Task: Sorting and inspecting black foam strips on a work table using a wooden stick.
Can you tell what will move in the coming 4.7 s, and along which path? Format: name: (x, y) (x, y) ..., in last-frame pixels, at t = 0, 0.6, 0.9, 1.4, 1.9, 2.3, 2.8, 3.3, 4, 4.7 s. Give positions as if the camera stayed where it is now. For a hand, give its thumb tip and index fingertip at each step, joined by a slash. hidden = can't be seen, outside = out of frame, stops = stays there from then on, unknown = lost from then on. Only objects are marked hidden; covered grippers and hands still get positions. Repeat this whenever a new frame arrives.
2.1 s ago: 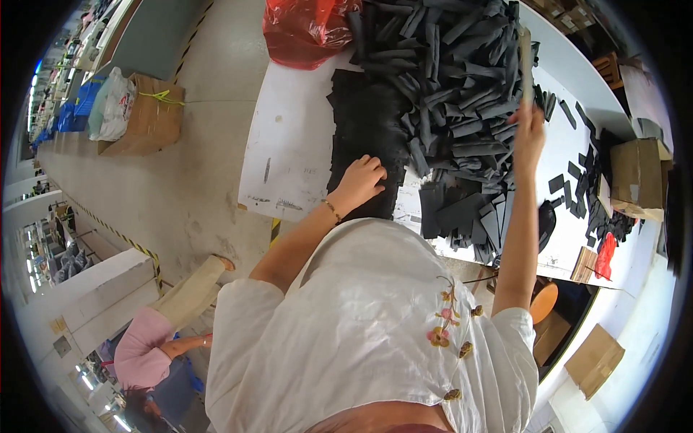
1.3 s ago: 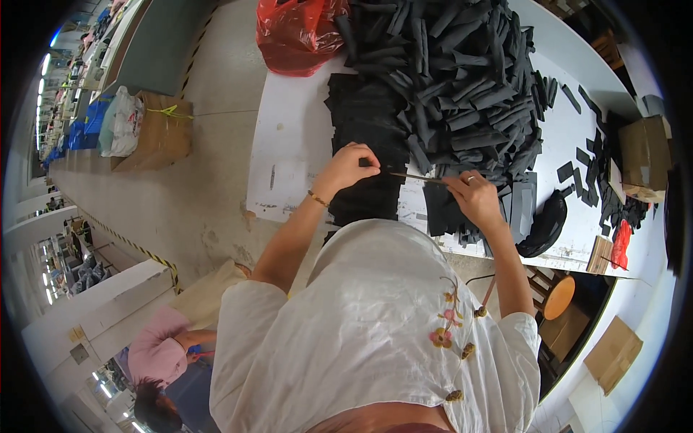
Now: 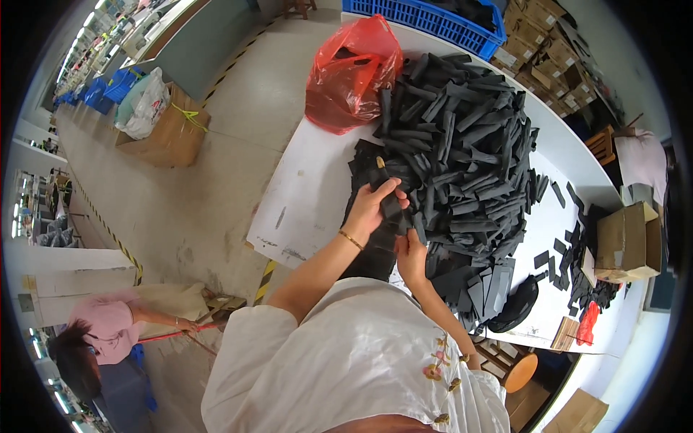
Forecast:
flat wooden stick: (393, 199) (412, 251) (390, 253) (437, 198) (484, 183) (459, 183) (504, 159) (431, 256) (392, 229) (396, 281)
black strip: (389, 198) (400, 221) (369, 206) (402, 231) (423, 228) (419, 218) (451, 211) hidden hidden hidden
black strip: hidden hidden hidden hidden hidden hidden hidden (378, 244) (392, 229) (367, 226)
left hand: (394, 184)/(400, 182) (382, 180)/(397, 185) (366, 179)/(375, 188) (385, 192)/(394, 202) (421, 243)/(417, 255) (418, 206)/(418, 202) (386, 180)/(389, 191) (380, 250)/(379, 248) (387, 221)/(377, 208) (354, 170)/(359, 180)
right hand: (400, 234)/(402, 242) (420, 277)/(419, 282) (407, 281)/(408, 285) (404, 240)/(408, 240) (442, 215)/(440, 215) (425, 221)/(430, 211) (478, 196)/(479, 195) (456, 274)/(455, 268) (408, 257)/(405, 252) (416, 306)/(419, 308)

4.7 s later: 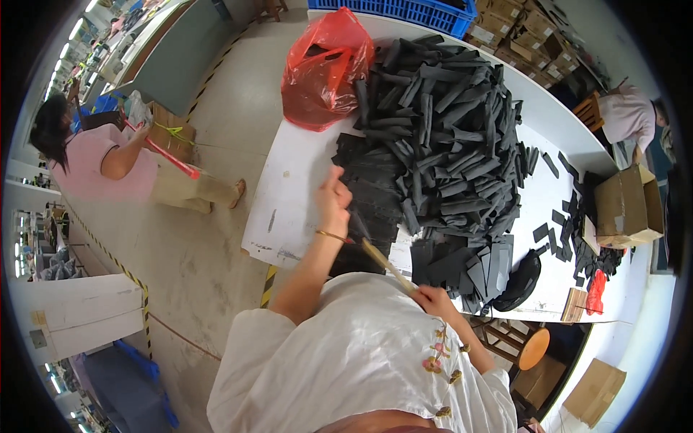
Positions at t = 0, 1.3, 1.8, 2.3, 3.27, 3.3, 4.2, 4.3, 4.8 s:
flat wooden stick: (392, 271) hidden (473, 188) (427, 227) (400, 213) (401, 211) (384, 239) (387, 250) (408, 187)
black strip: hidden hidden hidden (383, 193) (411, 213) (413, 211) (364, 198) (358, 200) (392, 213)
left hand: (335, 165)/(342, 174) (408, 245)/(403, 258) (381, 217)/(381, 212) (382, 198)/(384, 193) (398, 215)/(403, 206) (399, 215)/(406, 202) (367, 174)/(369, 177) (360, 169)/(367, 169) (385, 178)/(392, 183)
right hand: (415, 294)/(418, 295) (516, 173)/(509, 179) (480, 221)/(479, 219) (450, 250)/(452, 244) (410, 235)/(411, 222) (405, 232)/(407, 219) (400, 272)/(400, 271) (407, 287)/(406, 288) (408, 227)/(412, 223)

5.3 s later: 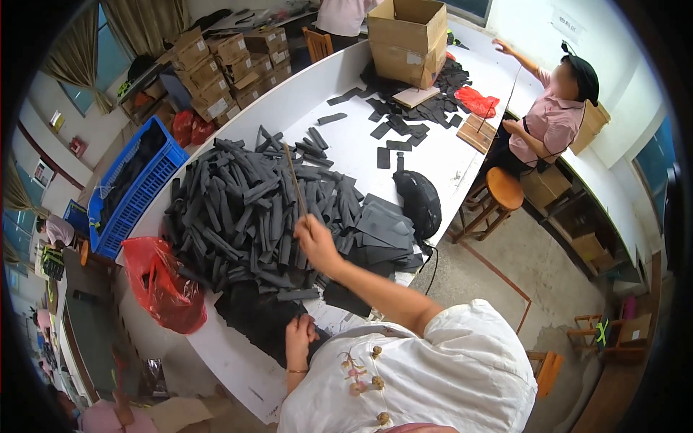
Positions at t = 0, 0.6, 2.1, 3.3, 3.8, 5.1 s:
flat wooden stick: (296, 184) (255, 237) (302, 290) (309, 331) (264, 279) (258, 234)
black strip: hidden hidden (267, 315) (258, 335) (264, 288) (292, 300)
left hand: (305, 312)/(312, 320) (293, 309)/(306, 319) (268, 317)/(268, 315) (211, 328)/(220, 324) (276, 299)/(284, 299) (248, 285)/(256, 287)
right hand: (299, 230)/(299, 232) (276, 273)/(279, 273) (327, 277)/(322, 272) (340, 331)/(341, 326) (279, 296)/(284, 295) (279, 271)/(288, 276)

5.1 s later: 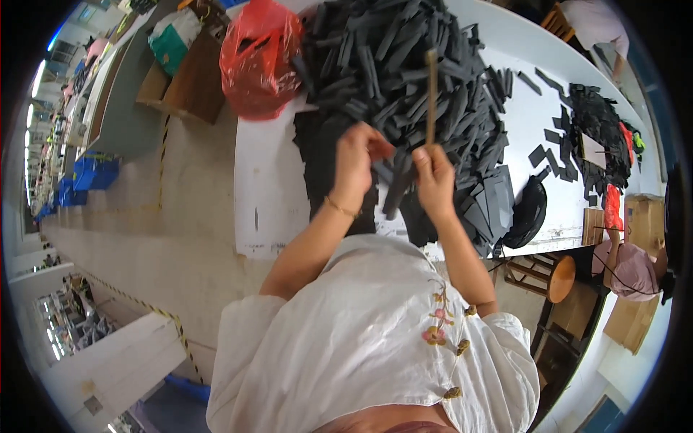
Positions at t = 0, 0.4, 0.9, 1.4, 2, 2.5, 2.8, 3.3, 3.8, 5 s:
flat wooden stick: (431, 103) (450, 116) (408, 202) (388, 197) (344, 174) (415, 159) (403, 133) (526, 107) (415, 162) (349, 177)
black strip: hidden hidden (358, 188) (366, 192) (346, 176) (369, 177) (384, 156) hidden hidden hidden
black strip: hidden hidden hidden hidden hidden hidden hidden hidden (364, 194) (340, 169)
left hand: (369, 131)/(377, 140) (361, 200)/(359, 195) (360, 193)/(360, 189) (372, 195)/(376, 189) (333, 156)/(339, 155) (336, 131)/(339, 140) (379, 157)/(380, 155) (394, 204)/(390, 218) (348, 184)/(346, 179) (331, 151)/(340, 152)
right hand: (417, 151)/(416, 161) (469, 153)/(470, 148) (438, 214)/(437, 207) (411, 207)/(411, 199) (371, 198)/(372, 195) (384, 191)/(392, 188) (385, 173)/(385, 171) (488, 117)/(479, 125) (445, 182)/(448, 176) (368, 196)/(371, 194)

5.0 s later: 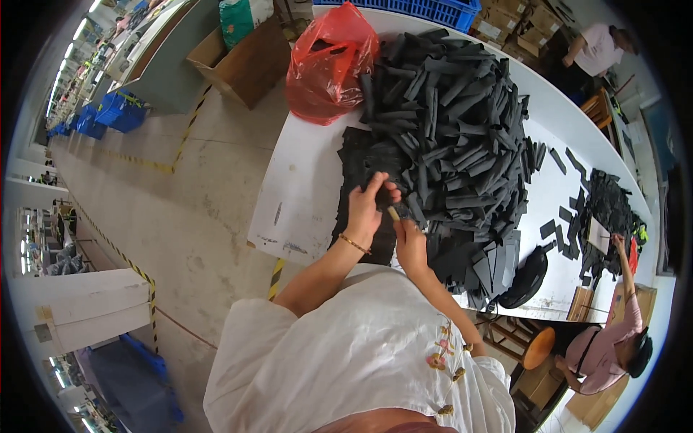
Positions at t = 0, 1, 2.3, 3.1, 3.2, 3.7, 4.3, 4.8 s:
flat wooden stick: (387, 202) (435, 211) (515, 159) (415, 227) (410, 213) (396, 183) (395, 217) (413, 224)
black strip: (381, 193) (423, 239) hidden hidden hidden hidden hidden hidden
black strip: hidden hidden hidden (417, 229) (417, 210) (399, 198) (390, 197) (406, 202)
left hand: (380, 173)/(386, 177) (363, 161)/(374, 166) (409, 238)/(409, 233) (415, 229)/(415, 222) (416, 214)/(418, 195) (390, 184)/(400, 188) (392, 163)/(390, 171) (398, 178)/(409, 187)
right hand: (398, 225)/(401, 224) (420, 246)/(427, 244) (502, 192)/(506, 198) (432, 242)/(433, 230) (420, 236)/(417, 225) (408, 221)/(405, 211) (405, 245)/(404, 242) (421, 255)/(420, 257)

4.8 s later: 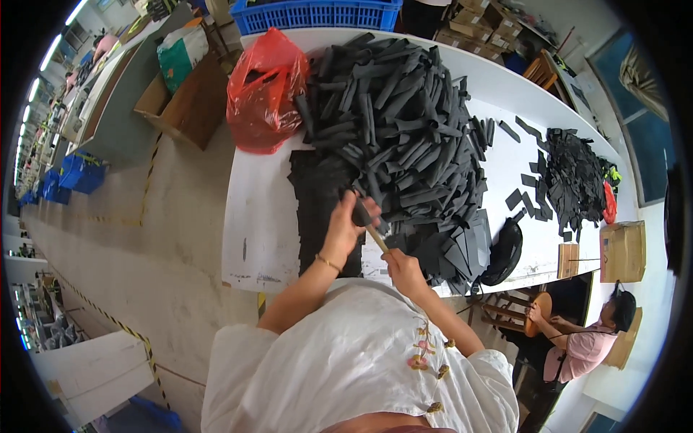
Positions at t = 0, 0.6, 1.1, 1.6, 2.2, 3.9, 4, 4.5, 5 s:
flat wooden stick: (372, 231) (368, 209) (367, 206) (350, 197) (371, 244) (491, 156) (501, 130) (395, 217) (367, 206)
black strip: (361, 211) (322, 168) (364, 201) (353, 202) (347, 204) (432, 201) (457, 176) hidden hidden
black strip: hidden hidden hidden hidden hidden hidden hidden (343, 195) (371, 206)
left hand: (347, 191)/(361, 196) (312, 156)/(328, 156) (362, 189)/(376, 192) (342, 182)/(353, 179) (342, 175)/(350, 178) (391, 252)/(389, 261) (368, 232)/(366, 230) (345, 202)/(346, 199) (367, 217)/(368, 213)
right hand: (387, 259)/(387, 260) (392, 245)/(390, 246) (376, 229)/(374, 231) (364, 227)/(369, 237) (387, 272)/(388, 275) (454, 177)/(449, 184) (479, 155)/(480, 158) (425, 237)/(424, 230) (385, 230)/(383, 217)

